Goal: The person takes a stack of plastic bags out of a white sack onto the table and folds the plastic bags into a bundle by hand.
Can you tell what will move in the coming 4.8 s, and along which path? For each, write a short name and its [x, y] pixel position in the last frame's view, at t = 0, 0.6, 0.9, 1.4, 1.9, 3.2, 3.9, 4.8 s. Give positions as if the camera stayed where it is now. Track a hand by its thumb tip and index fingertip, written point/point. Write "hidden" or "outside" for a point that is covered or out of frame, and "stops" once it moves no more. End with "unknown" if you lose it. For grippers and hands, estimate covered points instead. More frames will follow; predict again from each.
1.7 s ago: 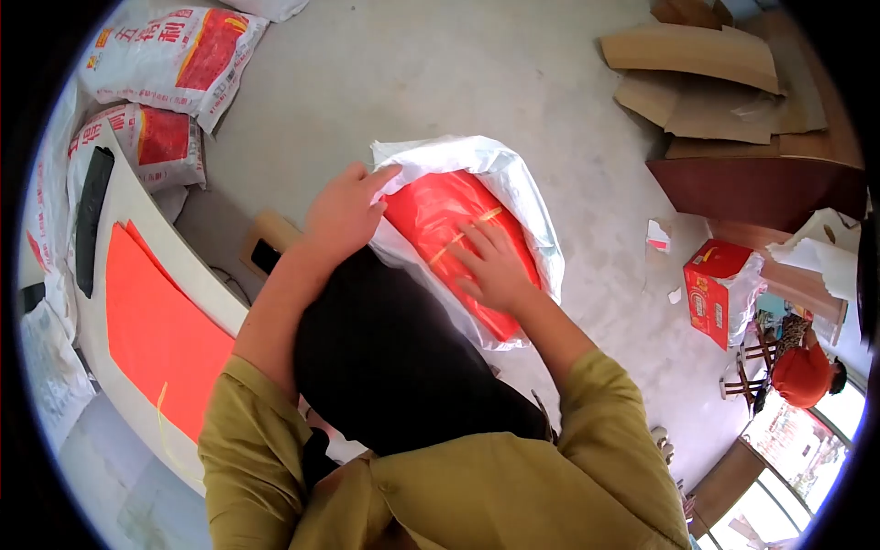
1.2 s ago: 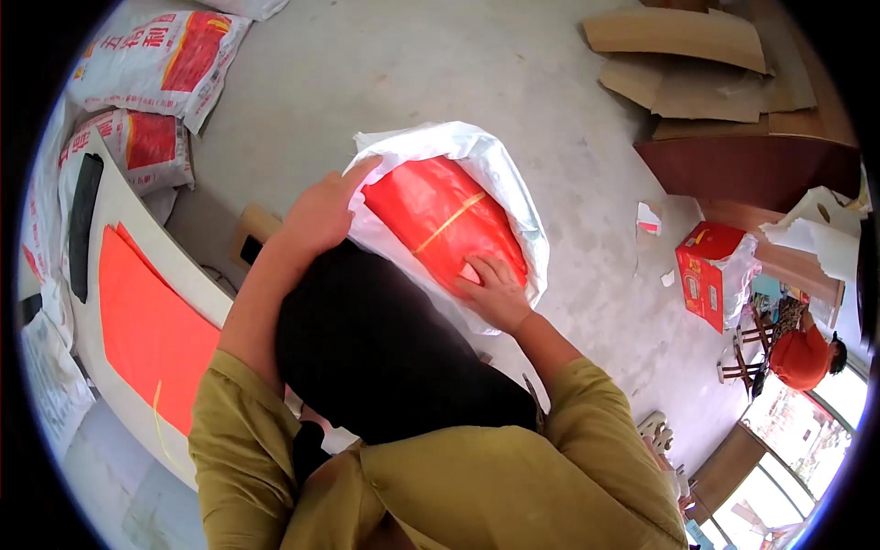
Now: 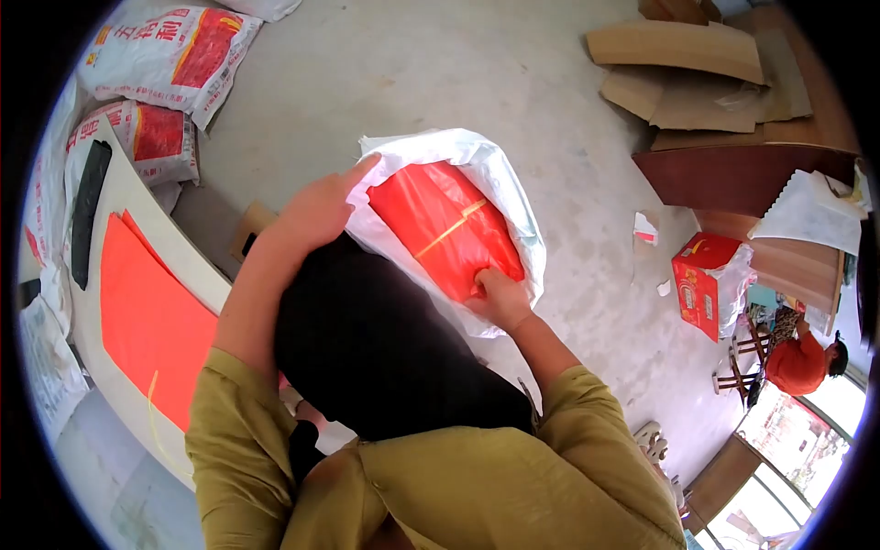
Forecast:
stack of flat red plastic bags: [149, 316] [149, 316] [149, 316] [149, 316] [149, 316] [161, 417] [164, 410] [162, 420]
left hand: [346, 210]/[374, 161] [171, 348]/[145, 321] [211, 396]/[183, 380] [209, 394]/[181, 376] [199, 397]/[171, 383] [219, 435]/[202, 421] [185, 432]/[185, 415] [198, 456]/[179, 438]
right hand: [467, 302]/[478, 282] [482, 294]/[484, 282] [481, 281]/[475, 273] [301, 366]/[282, 341] [209, 367]/[186, 344] [216, 418]/[214, 413] [209, 404]/[210, 401] [211, 405]/[210, 400]

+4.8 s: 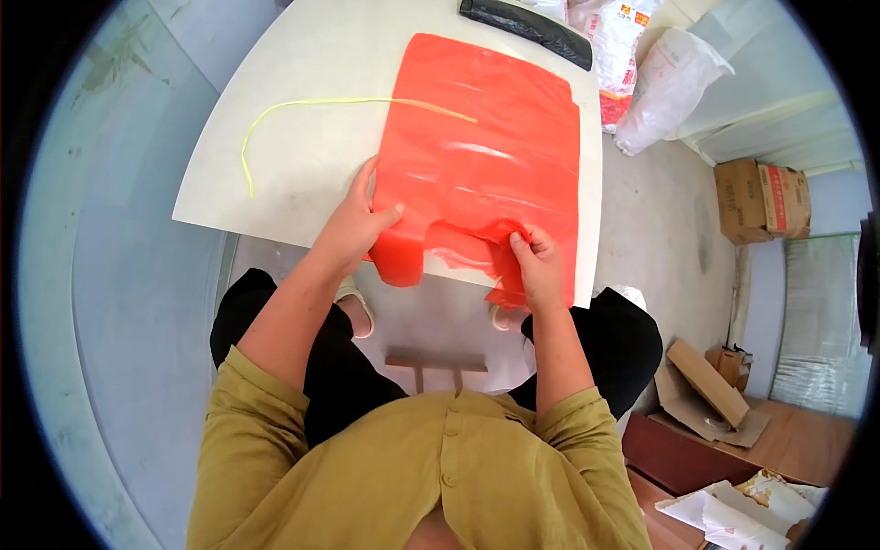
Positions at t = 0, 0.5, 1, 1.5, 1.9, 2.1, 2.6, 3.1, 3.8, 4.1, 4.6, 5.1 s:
left hand: [402, 202]/[378, 158] [386, 243]/[373, 179] [375, 254]/[392, 208] [383, 244]/[403, 216] [385, 244]/[407, 217] [386, 242]/[408, 214] [396, 221]/[391, 201] [407, 208]/[401, 195] [466, 236]/[478, 222] [472, 235]/[489, 220] [474, 236]/[488, 209] [479, 236]/[489, 206]
right hand: [512, 234]/[505, 228] [494, 261]/[487, 253] [422, 291]/[415, 260] [387, 306]/[378, 275] [381, 297]/[376, 267] [391, 283]/[376, 268] [470, 228]/[471, 197] [495, 219]/[504, 190] [500, 234]/[500, 216] [498, 233]/[498, 220] [496, 234]/[497, 207] [495, 240]/[500, 205]

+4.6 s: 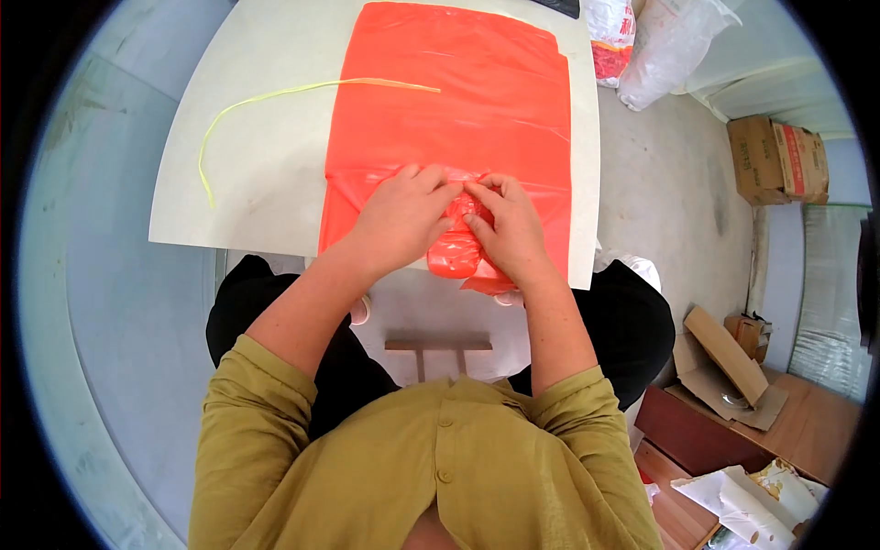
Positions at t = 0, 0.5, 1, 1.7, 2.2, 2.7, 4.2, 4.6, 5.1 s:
stack of flat red plastic bags: [448, 135] [452, 134] [454, 133] [455, 133] [455, 135] [451, 137] [439, 124] [430, 116] [415, 104]
loose yellow tie strip: [289, 91] [289, 91] [289, 91] [289, 91] [289, 91] [289, 91] [289, 91] [289, 91] [215, 115]
left hand: [441, 222]/[455, 189] [448, 221]/[457, 185] [450, 225]/[457, 185] [449, 224]/[458, 188] [448, 223]/[459, 190] [448, 219]/[455, 200] [424, 222]/[435, 182] [423, 220]/[433, 174] [275, 129]/[288, 118]
right hand: [469, 217]/[468, 185] [467, 224]/[470, 183] [467, 227]/[472, 182] [467, 228]/[471, 185] [471, 224]/[474, 190] [469, 220]/[473, 199] [447, 201]/[457, 156] [423, 125]/[424, 105] [331, 216]/[313, 207]

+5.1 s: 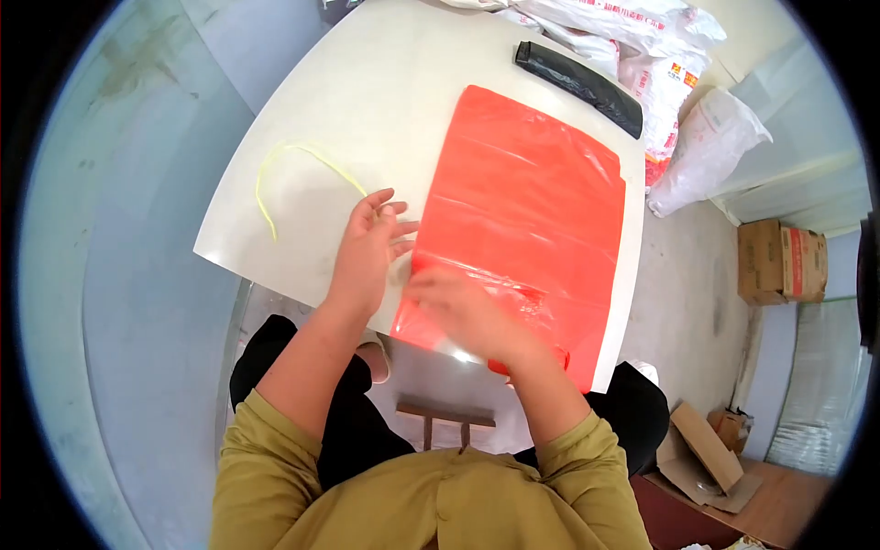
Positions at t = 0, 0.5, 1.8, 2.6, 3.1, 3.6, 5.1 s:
stack of flat red plastic bags: [523, 227] [511, 238] [554, 258] [582, 280] [580, 280] [582, 289] [585, 303]
loose yellow tie strip: [296, 146] [365, 132] [378, 166] stops
left hand: [386, 205]/[393, 193] [364, 232]/[352, 215] [474, 305]/[492, 271] [540, 380]/[568, 354] [544, 371]/[571, 353] [561, 390]/[586, 377] [584, 396]/[584, 383]
right hand: [424, 308]/[407, 293] [444, 328]/[434, 315] [647, 394]/[653, 381] [650, 412]/[655, 401] [649, 410]/[651, 401] [648, 405]/[651, 397] [610, 402]/[611, 398]

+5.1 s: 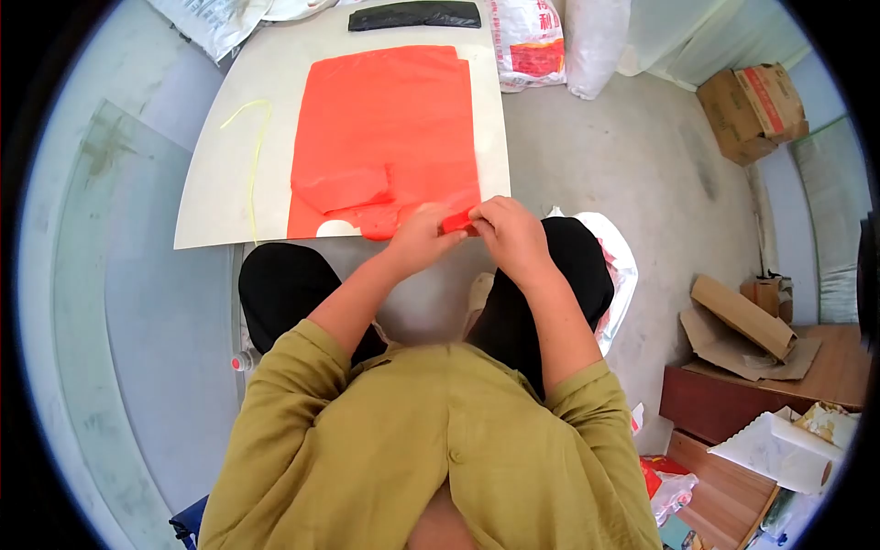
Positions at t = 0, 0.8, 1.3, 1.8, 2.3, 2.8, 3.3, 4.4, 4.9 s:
stack of flat red plastic bags: [386, 140] [386, 143] [379, 146] [377, 145] [368, 144] [367, 142] [366, 137] [385, 126] [389, 121]
left hand: [462, 235]/[461, 224] [458, 230]/[454, 231] [403, 250]/[402, 244] [410, 246]/[415, 241] [441, 230]/[450, 224] [463, 257]/[458, 245] [424, 160]/[408, 138] [383, 124]/[392, 130] [378, 123]/[393, 126]
right hand: [476, 222]/[477, 219] [485, 244]/[493, 202] [484, 208]/[489, 200] [484, 192]/[488, 187] [476, 148]/[479, 144] [461, 140]/[474, 135] [433, 149]/[437, 136] [450, 211]/[443, 200] [435, 222]/[426, 209]

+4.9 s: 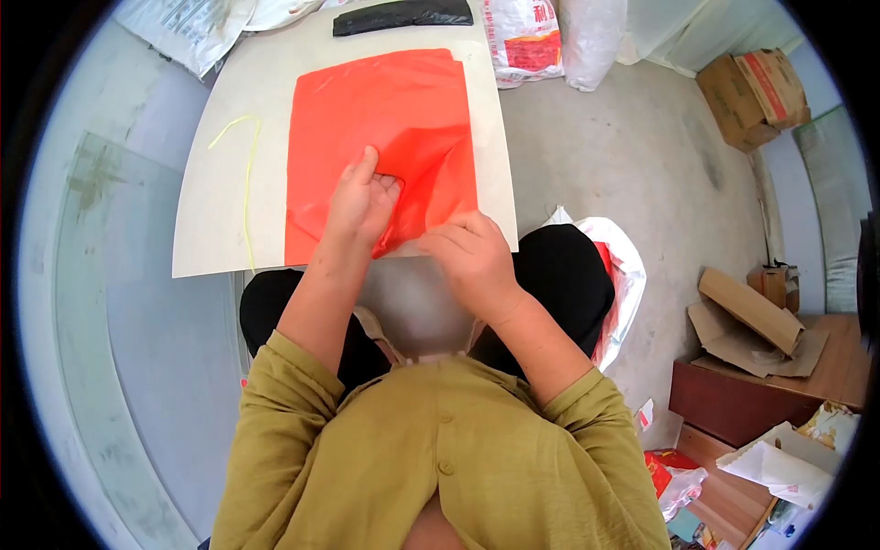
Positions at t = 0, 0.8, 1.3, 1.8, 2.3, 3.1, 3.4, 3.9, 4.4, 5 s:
stack of flat red plastic bags: [381, 144] [409, 123] [399, 136] [396, 132] [399, 123] [389, 147] [380, 153] [370, 157] [360, 154] [356, 153]
left hand: [370, 144]/[386, 145] [402, 181]/[411, 167] [359, 152]/[364, 141] [353, 152]/[361, 140] [373, 168]/[381, 154] [424, 269]/[448, 243] [329, 233]/[314, 196] [330, 246]/[319, 206] [318, 247]/[316, 213] [330, 245]/[324, 210]
right hand: [437, 254]/[427, 242] [383, 177]/[390, 181] [440, 177]/[438, 168] [448, 129]/[450, 123] [458, 127]/[460, 112] [477, 189]/[487, 161] [476, 205]/[476, 180] [464, 206]/[465, 182] [377, 209]/[377, 186] [369, 207]/[367, 187]

